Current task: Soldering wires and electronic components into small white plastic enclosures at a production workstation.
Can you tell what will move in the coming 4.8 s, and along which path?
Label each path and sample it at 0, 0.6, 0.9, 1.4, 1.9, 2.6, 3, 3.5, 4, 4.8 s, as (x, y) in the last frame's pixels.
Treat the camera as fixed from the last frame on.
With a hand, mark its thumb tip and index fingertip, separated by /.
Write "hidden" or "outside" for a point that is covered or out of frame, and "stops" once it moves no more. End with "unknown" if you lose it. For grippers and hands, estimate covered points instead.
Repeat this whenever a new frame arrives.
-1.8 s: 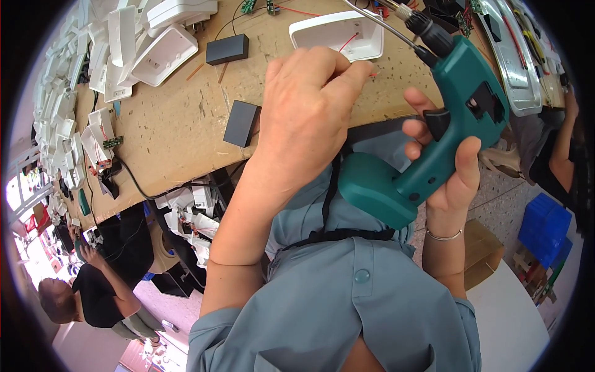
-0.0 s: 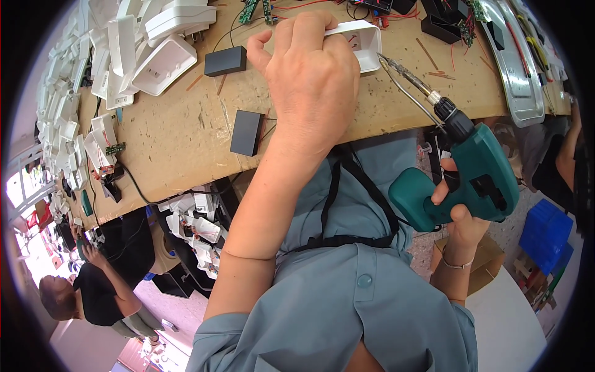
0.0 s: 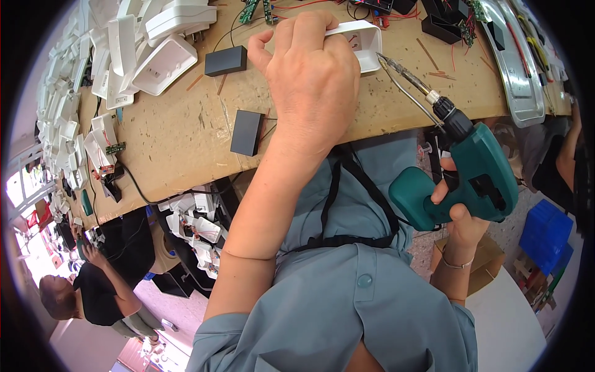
green soldering gun: (476, 167) (463, 149) (461, 145) (460, 145) (461, 148) (461, 147) (459, 149) (461, 152) (471, 166) (488, 180)
white plastic enclosure: (342, 48) (344, 48) (344, 47) (346, 48) (343, 48) (342, 47) (342, 47) (341, 48) (332, 43) (69, 170)
black box with wired circuit board: (246, 132) (247, 132) (247, 131) (249, 129) (245, 131) (244, 132) (244, 132) (244, 134) (240, 131) (152, 162)
left hand: (347, 46)/(344, 44) (337, 52)/(335, 52) (338, 51)/(336, 51) (345, 50)/(343, 46) (338, 53)/(337, 50) (338, 52)/(337, 47) (340, 53)/(338, 46) (340, 53)/(338, 45) (339, 50)/(335, 48) (72, 173)/(70, 161)
right hand: (456, 212)/(467, 149) (436, 188)/(453, 133) (429, 181)/(444, 136) (428, 182)/(443, 143) (426, 183)/(448, 134) (429, 182)/(446, 141) (424, 184)/(444, 143) (426, 189)/(451, 136) (433, 204)/(457, 146) (463, 209)/(485, 151)

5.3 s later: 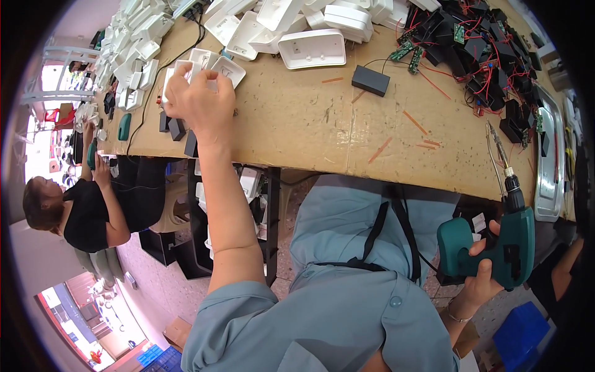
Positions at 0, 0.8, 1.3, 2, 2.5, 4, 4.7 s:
green soldering gun: (509, 244) (513, 235) (516, 246) (514, 250) (514, 247) (502, 200) (509, 206)
white plastic enclosure: hidden (192, 24) (463, 150) (457, 150) stops
black box with wired circuit board: (370, 80) (370, 80) (370, 80) (370, 80) hidden (381, 121) (380, 126)
left hand: (216, 74)/(214, 69) (172, 31)/(170, 18) (441, 150)/(439, 106) (419, 84)/(429, 75) (424, 78)/(425, 76) (442, 170)/(453, 168) (434, 182)/(443, 173)
right hand: (487, 261)/(510, 224) (492, 253)/(510, 216) (495, 262)/(516, 228) (493, 266)/(513, 236) (494, 262)/(515, 231) (507, 226)/(491, 167) (511, 233)/(494, 179)

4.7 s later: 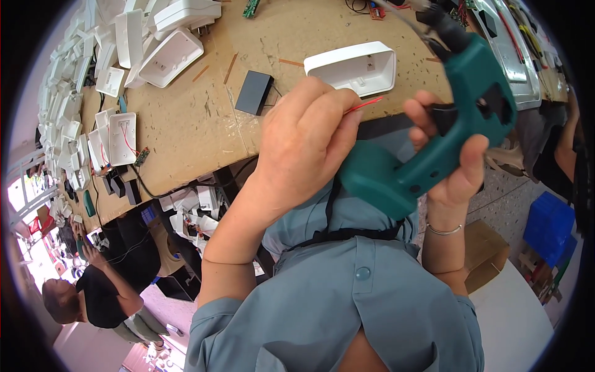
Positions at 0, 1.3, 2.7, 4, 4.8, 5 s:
green soldering gun: (470, 107) (468, 180) (464, 170) (471, 185) (496, 188) (495, 188)
white plastic enclosure: (351, 70) (361, 68) (363, 68) (358, 68) (354, 66) (354, 66)
left hand: (350, 119)/(351, 104) (363, 73)/(357, 68) (365, 72)/(359, 68) (363, 56)/(359, 54) (367, 101)/(377, 96) (359, 90)/(371, 88)
right hand: (485, 141)/(436, 81) (437, 216)/(455, 163) (431, 209)/(450, 168) (436, 221)/(458, 169) (464, 222)/(482, 165) (464, 221)/(482, 164)

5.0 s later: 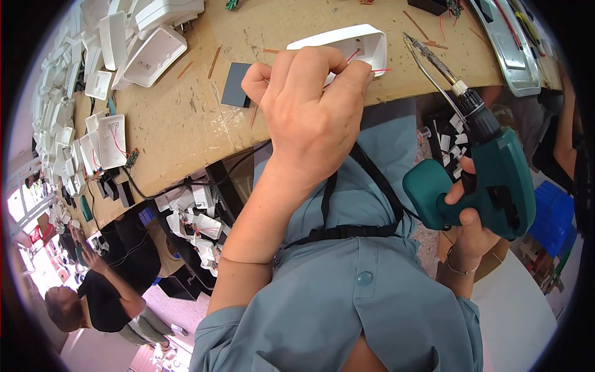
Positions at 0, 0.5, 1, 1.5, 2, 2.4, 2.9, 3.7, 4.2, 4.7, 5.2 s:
green soldering gun: (498, 178) (490, 188) (470, 171) (464, 161) (458, 156) (456, 156) (457, 159) (456, 161) (459, 170) (476, 174) (487, 166)
white plastic enclosure: (338, 50) (338, 50) (347, 52) (351, 52) (349, 52) (345, 52) (349, 53) (342, 53) (347, 55) (344, 52) (117, 83)
black box with wired circuit board: (238, 85) (237, 86) (237, 87) (241, 85) (239, 85) (236, 86) (239, 85) (233, 88) (238, 87) (241, 86) (196, 95)
left hand: (347, 76)/(360, 73) (341, 68)/(344, 70) (344, 55)/(341, 52) (353, 56)/(348, 53) (357, 35)/(354, 36) (357, 32)/(352, 32) (356, 33)/(350, 36) (346, 35)/(341, 34) (355, 36)/(348, 37) (346, 72)/(339, 41) (121, 97)/(117, 72)
right hand: (466, 213)/(483, 152) (453, 224)/(474, 165) (435, 208)/(454, 153) (429, 198)/(445, 147) (421, 192)/(442, 146) (420, 192)/(438, 151) (422, 194)/(442, 149) (419, 193)/(435, 163) (420, 204)/(444, 155) (441, 207)/(460, 155) (460, 194)/(478, 145)

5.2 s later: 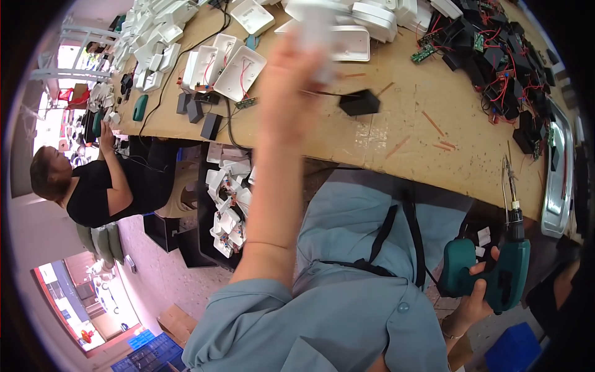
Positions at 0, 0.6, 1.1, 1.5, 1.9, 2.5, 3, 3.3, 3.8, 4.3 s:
green soldering gun: (505, 268) (503, 259) (506, 260) (511, 256) (508, 269) (509, 271) (529, 192) (516, 162) (513, 201) (510, 204)
white plastic enclosure: (314, 37) (196, 55) stops
white plastic enclosure: hidden hidden (236, 22) (416, 103) (458, 159) (454, 132) (454, 132) (454, 132) (457, 166) (455, 166)
black box with wired circuit board: (359, 102) (267, 96) (218, 99) (186, 103) stops
black box with wired circuit board: hidden hidden hidden hidden hidden (426, 41) (385, 76) (382, 76) (381, 77) (378, 74)
left hand: (315, 52)/(309, 27) (209, 29)/(185, 22) (222, 16)/(218, 16) (403, 88)/(422, 75) (458, 145)/(470, 128) (408, 28)/(403, 24) (369, 95)/(363, 80) (387, 125)/(383, 115) (383, 119)/(382, 110) (385, 120)/(378, 114)
right hand: (481, 279)/(505, 252) (479, 270)/(503, 244) (480, 268)/(502, 242) (488, 265)/(508, 238) (485, 276)/(506, 251) (486, 279)/(508, 251) (531, 221)/(524, 157) (526, 174)/(508, 130) (512, 224)/(505, 171) (508, 228)/(506, 174)

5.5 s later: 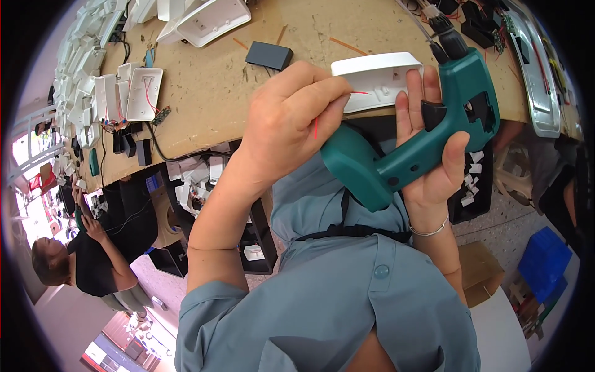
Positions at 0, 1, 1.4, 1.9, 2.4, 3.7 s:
green soldering gun: (459, 110) (480, 124) (502, 219) (458, 230) (448, 213) (452, 207)
white plastic enclosure: (377, 82) (375, 76) (375, 76) (382, 76) (385, 76) (389, 78)
black box with wired circuit board: (269, 56) (275, 63) (273, 62) (272, 62) (275, 61) (280, 61)
left hand: (339, 99)/(345, 88) (353, 97)/(357, 97) (367, 100)/(367, 100) (376, 82)/(371, 81) (383, 80)/(382, 78) (383, 79)/(383, 74)
right hand: (474, 136)/(444, 73) (486, 162)/(459, 94) (475, 256)/(489, 187) (414, 259)/(441, 209) (406, 235)/(431, 199) (406, 232)/(436, 200)

